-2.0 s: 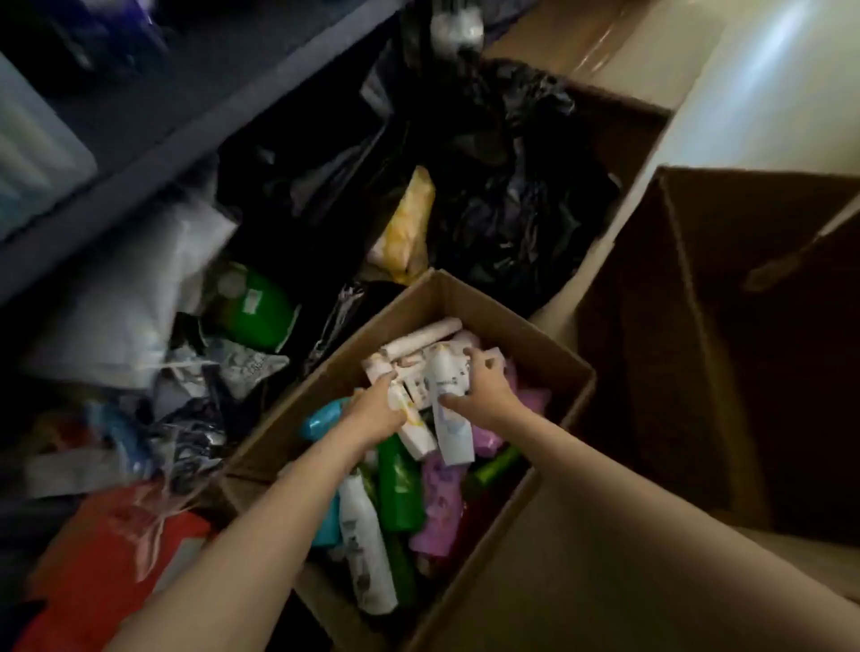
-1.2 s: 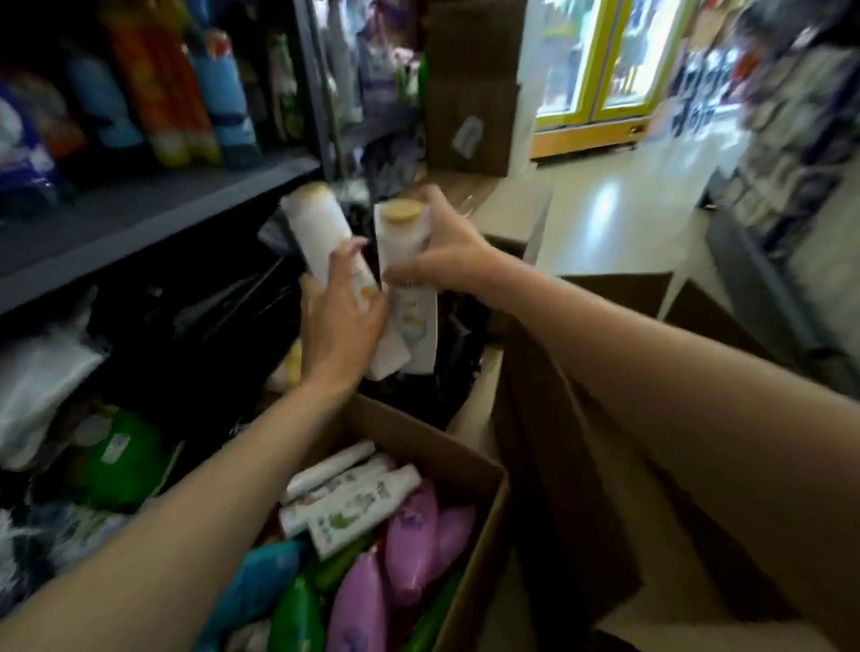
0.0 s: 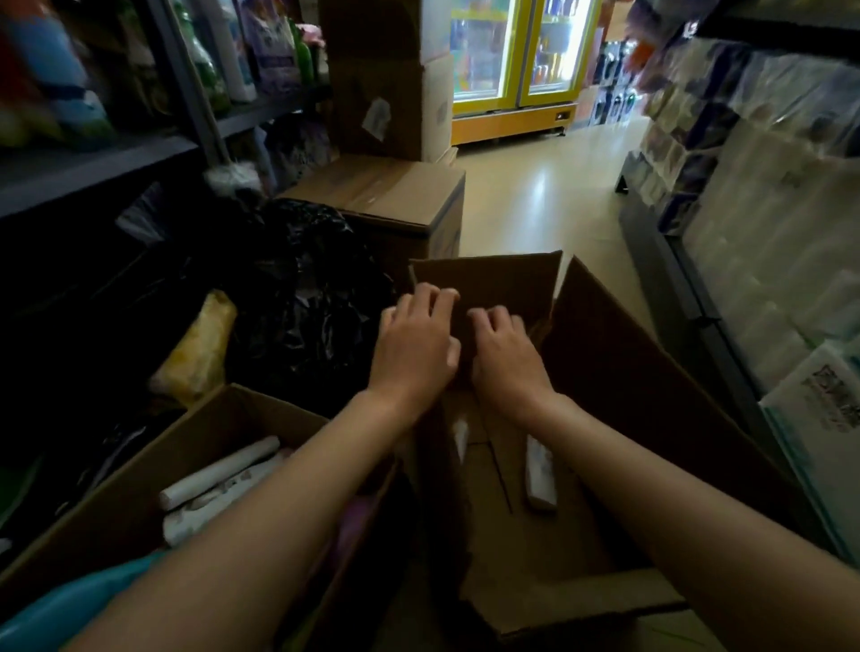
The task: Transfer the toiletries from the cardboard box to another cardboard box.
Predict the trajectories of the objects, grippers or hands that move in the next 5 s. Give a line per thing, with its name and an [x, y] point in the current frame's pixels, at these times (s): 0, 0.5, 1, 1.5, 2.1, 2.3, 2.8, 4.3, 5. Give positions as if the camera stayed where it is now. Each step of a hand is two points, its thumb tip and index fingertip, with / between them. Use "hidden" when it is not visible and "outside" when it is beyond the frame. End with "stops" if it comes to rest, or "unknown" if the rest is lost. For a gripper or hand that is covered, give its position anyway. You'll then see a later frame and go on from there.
white bottle with green leaf print: [256, 507] [267, 499] [281, 497] [246, 289] [543, 391] [523, 417] [538, 449] hidden hidden
purple-pink bottle: [252, 557] [252, 557] [276, 533] [272, 322] [545, 475] [541, 478] [493, 539] stops
turquoise bottle: [81, 601] [81, 601] [81, 601] [81, 601] [81, 601] [81, 601] [81, 601] [144, 598] [137, 595]
left hand: [454, 327]/[457, 280] [231, 537]/[226, 482] [267, 551]/[226, 510] [272, 331]/[229, 333] [553, 427]/[515, 369] [555, 452]/[494, 397] [571, 509]/[548, 483] outside/[96, 604] outside/[86, 598]
right hand: [473, 351]/[468, 305] [268, 516]/[292, 472] [283, 524]/[294, 499] [282, 307]/[301, 282] [550, 457]/[558, 443] [541, 488]/[535, 469] [536, 458]/[536, 435] [153, 645]/[161, 598] outside

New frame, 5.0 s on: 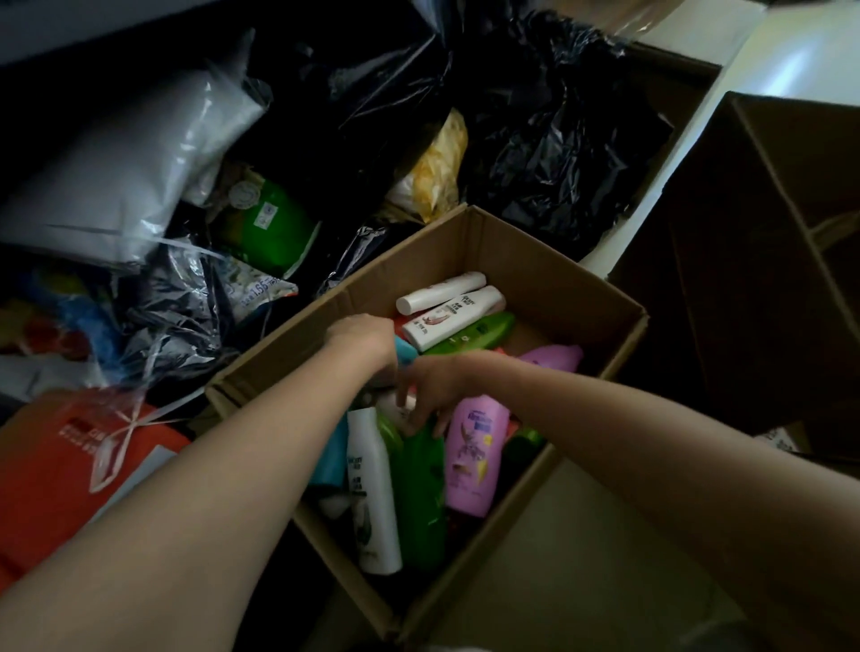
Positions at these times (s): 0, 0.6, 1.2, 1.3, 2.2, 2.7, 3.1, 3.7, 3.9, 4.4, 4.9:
turquoise bottle: [400, 352] outside [845, 402] [799, 391] stops
dark green bottle: [422, 477] outside [824, 428] [809, 435] stops
white bottle with pink swirl: [453, 317] [453, 317] [453, 317] [453, 317] [453, 317] [459, 330] [506, 239] outside [829, 327] [772, 358] [772, 358]
olive green bottle: [473, 336] [473, 336] [473, 336] [473, 336] [473, 336] [481, 371] [550, 258] outside outside [856, 356] [856, 356]
left hand: [393, 374]/[380, 337] outside outside outside [445, 348]/[434, 312] [472, 358]/[432, 333] [537, 264]/[493, 266] outside outside/[848, 267] [735, 136]/[736, 121] [418, 363]/[397, 325]
right hand: [407, 435]/[395, 412] outside [841, 378]/[825, 364] [837, 362]/[826, 355] [502, 338]/[479, 305] [493, 345]/[479, 322] [553, 264]/[550, 244] outside [833, 369]/[833, 360] [826, 94]/[799, 91] [490, 387]/[504, 389]

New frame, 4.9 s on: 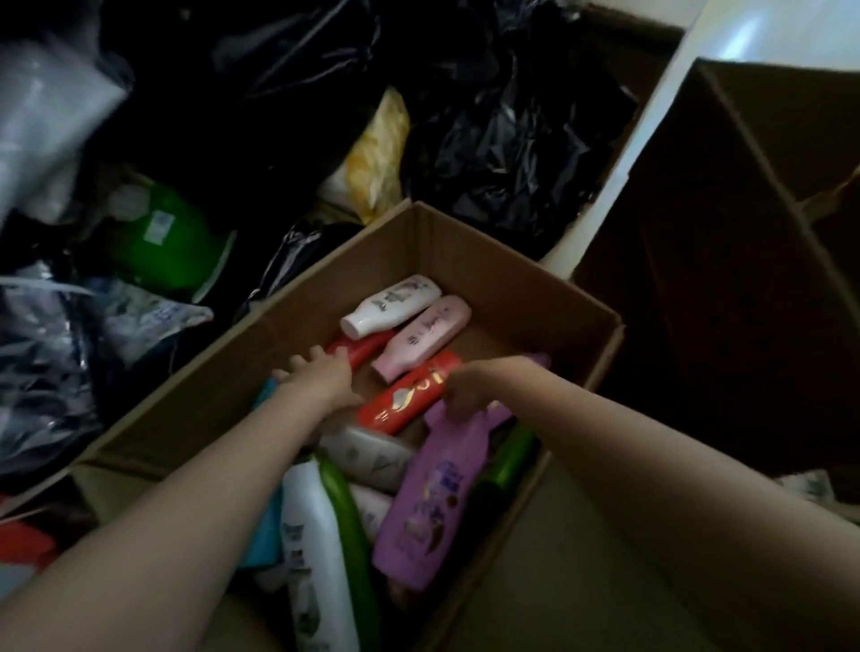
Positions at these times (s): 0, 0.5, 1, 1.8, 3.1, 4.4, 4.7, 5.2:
large purple-pink bottle: [430, 500] [391, 464] [397, 499] [393, 493] outside hidden hidden hidden
turquoise bottle: [266, 484] [265, 506] [272, 498] [267, 472] outside hidden hidden hidden
red bottle with gold cap: [360, 348] [360, 348] [360, 348] [360, 348] [360, 348] [360, 348] [360, 348] [349, 378]
left hand: [363, 395]/[336, 350] [318, 410]/[296, 365] [317, 406]/[281, 378] [329, 361]/[313, 366] outside [392, 357]/[391, 337] [366, 431]/[360, 402] [373, 411]/[342, 398]
right hand: [448, 418]/[465, 417] [370, 415]/[380, 393] [334, 477]/[336, 449] [317, 474]/[323, 442] outside [442, 357]/[434, 342] [395, 405]/[382, 386] [391, 406]/[359, 379]

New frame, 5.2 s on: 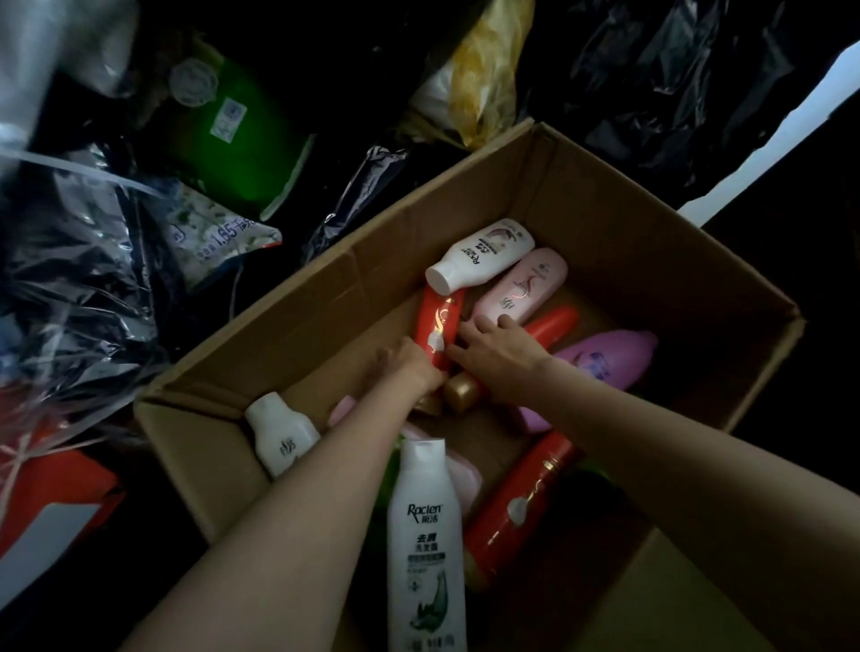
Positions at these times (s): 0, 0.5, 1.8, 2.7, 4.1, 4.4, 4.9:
red bottle with gold cap: [435, 333] [461, 260] outside hidden hidden outside outside
red bottle with gold cap: [517, 355] [609, 308] outside hidden outside stops
small white bottle: [480, 255] [480, 255] [480, 255] [480, 255] hidden hidden outside
pale pink bottle: [519, 289] [519, 289] [519, 289] [519, 289] hidden outside outside
left hand: [446, 370]/[409, 349] [459, 260]/[408, 246] outside [509, 327]/[503, 269] unknown
right hand: [472, 369]/[437, 333] [511, 297]/[525, 249] outside [568, 316]/[544, 257] unknown

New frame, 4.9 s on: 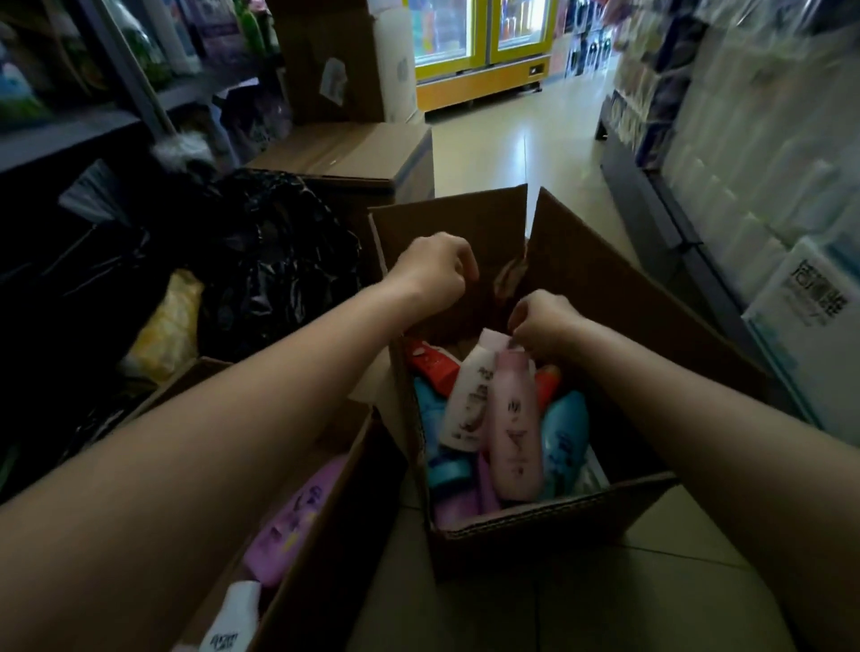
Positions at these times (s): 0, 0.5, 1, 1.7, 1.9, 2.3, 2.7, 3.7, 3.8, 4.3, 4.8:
purple-pink bottle with yellow marks: [296, 522] [296, 522] [312, 502] [244, 450] [250, 256] [527, 263] [512, 372] hidden hidden hidden hidden
white Raclen bottle with green picture: [232, 620] [232, 620] outside [140, 518] [115, 332] [446, 279] [463, 381] hidden hidden hidden hidden
left hand: [454, 269]/[479, 268] [202, 416]/[211, 404] [261, 607]/[254, 592] [186, 441]/[174, 433] [114, 232]/[104, 245] [453, 199]/[411, 189] [472, 305]/[481, 300] outside/[83, 637] [134, 648]/[87, 636] [128, 632]/[130, 621] [120, 624]/[136, 594]
right hand: [515, 337]/[509, 331] [147, 349]/[149, 349] [270, 564]/[244, 546] [200, 431]/[214, 396] [214, 222]/[275, 211] [526, 229]/[559, 229] [500, 344]/[520, 310] outside/[136, 608] outside/[126, 646] outside/[141, 598] [120, 637]/[139, 602]

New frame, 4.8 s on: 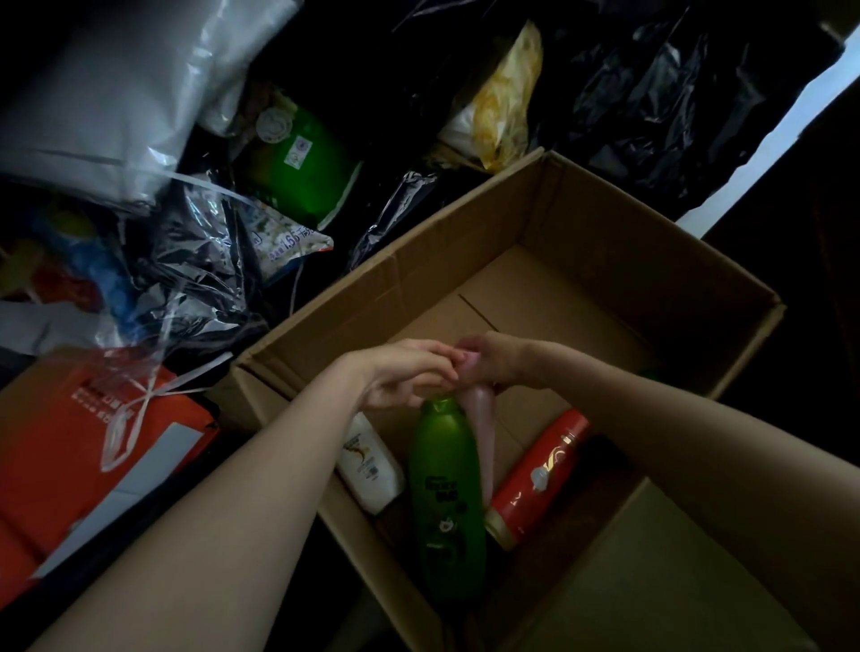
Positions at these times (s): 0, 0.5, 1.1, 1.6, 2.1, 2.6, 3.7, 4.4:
large green bottle: [447, 500] [483, 441] hidden outside stops
pale pink bottle: [478, 423] [557, 324] outside outside stops
red bottle with gold cap: [537, 479] [537, 479] [537, 479] [537, 479] [537, 479] [545, 469] [490, 365] outside
glossy green bottle: [631, 412] [631, 412] [631, 412] [631, 412] [631, 412] [617, 430] [595, 374] outside
left hand: [455, 379]/[470, 362] [512, 350]/[505, 333] outside outside [547, 300]/[539, 274] [554, 476]/[542, 412] [496, 406]/[462, 353] outside
right hand: [445, 387]/[443, 364] [545, 313]/[538, 269] outside outside [566, 294]/[558, 274] [608, 444]/[587, 415] [539, 377]/[536, 338] outside

